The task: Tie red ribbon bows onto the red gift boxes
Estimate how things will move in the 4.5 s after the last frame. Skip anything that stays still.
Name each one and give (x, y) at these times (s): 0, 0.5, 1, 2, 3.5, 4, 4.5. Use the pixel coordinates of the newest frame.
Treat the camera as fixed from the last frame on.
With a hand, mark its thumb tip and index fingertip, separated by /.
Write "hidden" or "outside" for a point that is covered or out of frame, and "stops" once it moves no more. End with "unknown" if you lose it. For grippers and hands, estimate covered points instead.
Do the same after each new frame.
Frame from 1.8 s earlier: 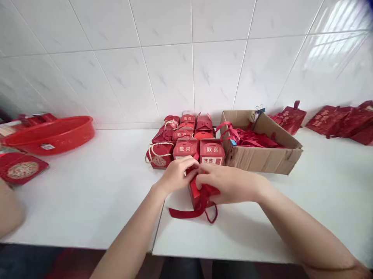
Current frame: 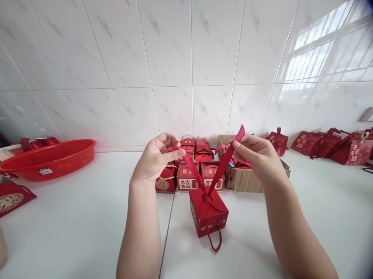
red satin ribbon: (208, 191) (206, 187) (209, 191) (213, 178) (210, 186) (214, 188) (213, 192)
left hand: (186, 152)/(177, 145) (202, 142)/(192, 141) (193, 172)/(192, 163) (212, 186)/(206, 186) (208, 174)/(202, 185) (214, 180)/(213, 186) (204, 183)/(204, 183)
right hand: (234, 144)/(231, 148) (228, 148)/(229, 148) (249, 143)/(243, 148) (231, 170)/(223, 141) (207, 191)/(204, 195) (215, 191)/(209, 192) (219, 190)/(212, 195)

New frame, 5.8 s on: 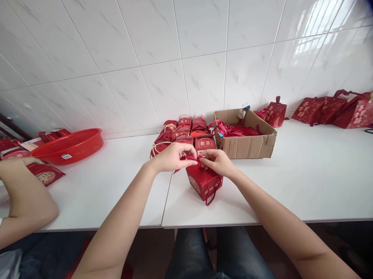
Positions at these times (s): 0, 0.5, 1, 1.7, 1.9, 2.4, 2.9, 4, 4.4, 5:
red gift box with cord handle: (205, 181) (204, 179) (202, 180) (202, 181) (201, 180) (201, 179) (200, 182) (194, 182) stops
red satin ribbon: (198, 160) (202, 157) (201, 159) (199, 162) (199, 162) (200, 162) (198, 162) (193, 161) (194, 165) (194, 169)
left hand: (197, 162)/(194, 160) (200, 151)/(193, 151) (198, 163)/(193, 164) (198, 160)/(196, 160) (197, 160)/(196, 160) (198, 160)/(196, 160) (198, 162)/(194, 161) (193, 160)/(189, 160) (192, 156)/(191, 160) (191, 158)/(189, 154)
right hand: (200, 160)/(199, 160) (203, 157)/(205, 167) (202, 159)/(210, 154) (202, 162)/(200, 160) (204, 161)/(199, 160) (202, 163)/(202, 159) (203, 164)/(198, 162) (202, 167)/(196, 166) (200, 169)/(196, 169) (201, 176)/(197, 178)

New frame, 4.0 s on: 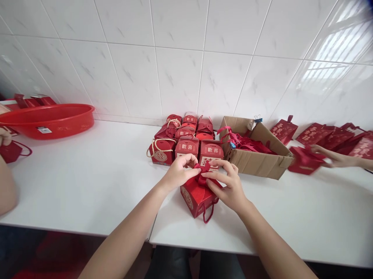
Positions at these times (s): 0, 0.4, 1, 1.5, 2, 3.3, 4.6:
red gift box with cord handle: (199, 196) (199, 194) (196, 194) (195, 194) (195, 196) (209, 184) (210, 184)
red satin ribbon: (202, 170) (203, 175) (200, 179) (199, 182) (199, 184) (211, 168) (219, 168)
left hand: (201, 169)/(197, 168) (202, 164)/(199, 168) (198, 164)/(195, 159) (194, 162)/(192, 158) (196, 162)/(191, 158) (207, 171)/(205, 168) (202, 162)/(202, 162)
right hand: (210, 178)/(203, 177) (208, 181)/(203, 180) (208, 191)/(205, 193) (210, 205)/(206, 211) (207, 209)/(202, 214) (218, 170)/(224, 157) (269, 148)/(268, 150)

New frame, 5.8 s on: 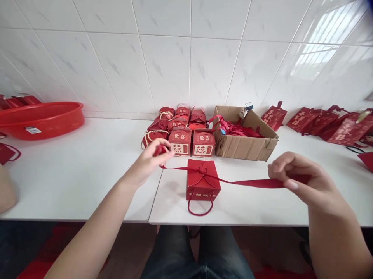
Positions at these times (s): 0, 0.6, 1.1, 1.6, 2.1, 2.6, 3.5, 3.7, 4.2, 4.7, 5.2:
red satin ribbon: (217, 178) (204, 173) (205, 173) (203, 174) (203, 171) (205, 173) (219, 165) (218, 161) (212, 162) (209, 164) (206, 168)
left hand: (174, 152)/(172, 151) (200, 172)/(202, 171) (199, 169)/(199, 172) (191, 168)/(187, 168) (186, 169)/(183, 173) (181, 157)/(182, 159) (214, 163)/(216, 163) (207, 159)/(212, 156) (206, 156)/(209, 153) (202, 154)/(208, 158) (200, 165)/(208, 153)

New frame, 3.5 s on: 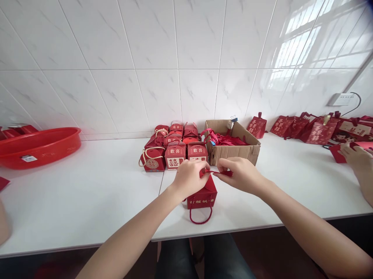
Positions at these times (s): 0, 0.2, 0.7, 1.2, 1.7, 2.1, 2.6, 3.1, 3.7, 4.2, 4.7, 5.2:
red satin ribbon: (211, 173) (210, 169) (204, 170) (203, 173) (200, 177) (201, 177) (199, 182) (197, 180) (204, 171) (199, 176) stops
left hand: (207, 172)/(209, 171) (201, 169)/(205, 166) (200, 166)/(202, 163) (196, 165)/(202, 168) (195, 174)/(201, 164) (201, 167)/(202, 168) (191, 176)/(187, 179) (192, 175)/(183, 183) (210, 158)/(210, 147) (201, 186)/(197, 176) (196, 178)/(196, 177) (197, 178)/(195, 176)
right hand: (219, 173)/(226, 175) (221, 180)/(230, 182) (208, 172)/(208, 172) (206, 172)/(206, 170) (198, 177)/(200, 180) (200, 176)/(202, 175) (201, 179)/(200, 183) (202, 178)/(204, 183) (199, 180)/(205, 189) (198, 181)/(207, 189) (200, 181)/(202, 187) (201, 180)/(203, 174)

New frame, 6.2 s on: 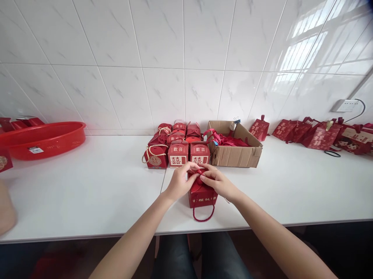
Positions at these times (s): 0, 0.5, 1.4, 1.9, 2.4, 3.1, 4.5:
left hand: (197, 174)/(198, 170) (199, 182)/(200, 180) (193, 181)/(197, 178) (195, 179)/(197, 178) (195, 177)/(197, 176) (195, 178)/(197, 175) (196, 175)/(193, 176)
right hand: (199, 176)/(202, 187) (200, 181)/(197, 183) (216, 177)/(214, 177) (213, 169)/(212, 168) (209, 175)/(203, 168) (202, 168)/(199, 166) (205, 180)/(199, 179)

